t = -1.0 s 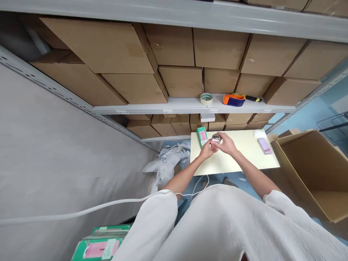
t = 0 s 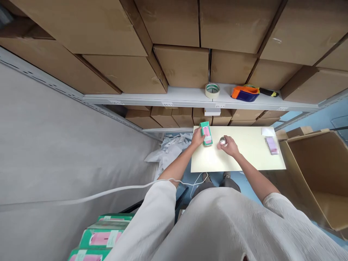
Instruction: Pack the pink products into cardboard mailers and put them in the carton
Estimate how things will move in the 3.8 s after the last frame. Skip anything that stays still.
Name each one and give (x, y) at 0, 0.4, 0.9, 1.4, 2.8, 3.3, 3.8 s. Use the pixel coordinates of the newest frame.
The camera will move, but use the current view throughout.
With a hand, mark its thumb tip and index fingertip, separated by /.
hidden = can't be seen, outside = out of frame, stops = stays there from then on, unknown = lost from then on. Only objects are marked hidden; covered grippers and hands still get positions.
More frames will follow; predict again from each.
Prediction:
pink tumbler with metal lid: (221, 143) (222, 142) (217, 145) hidden (213, 135) (209, 140) (208, 141)
green and pink product box: (207, 133) (206, 133) (207, 137) (205, 141) (208, 143) stops
left hand: (204, 136)/(202, 127) (206, 133)/(201, 121) (205, 135)/(205, 126) (204, 139)/(205, 138) (209, 146)/(205, 129) stops
right hand: (221, 145)/(223, 136) (221, 144)/(224, 133) (217, 138)/(216, 130) (210, 140)/(207, 135) (217, 134)/(215, 123) (210, 142)/(207, 133) (210, 141)/(210, 135)

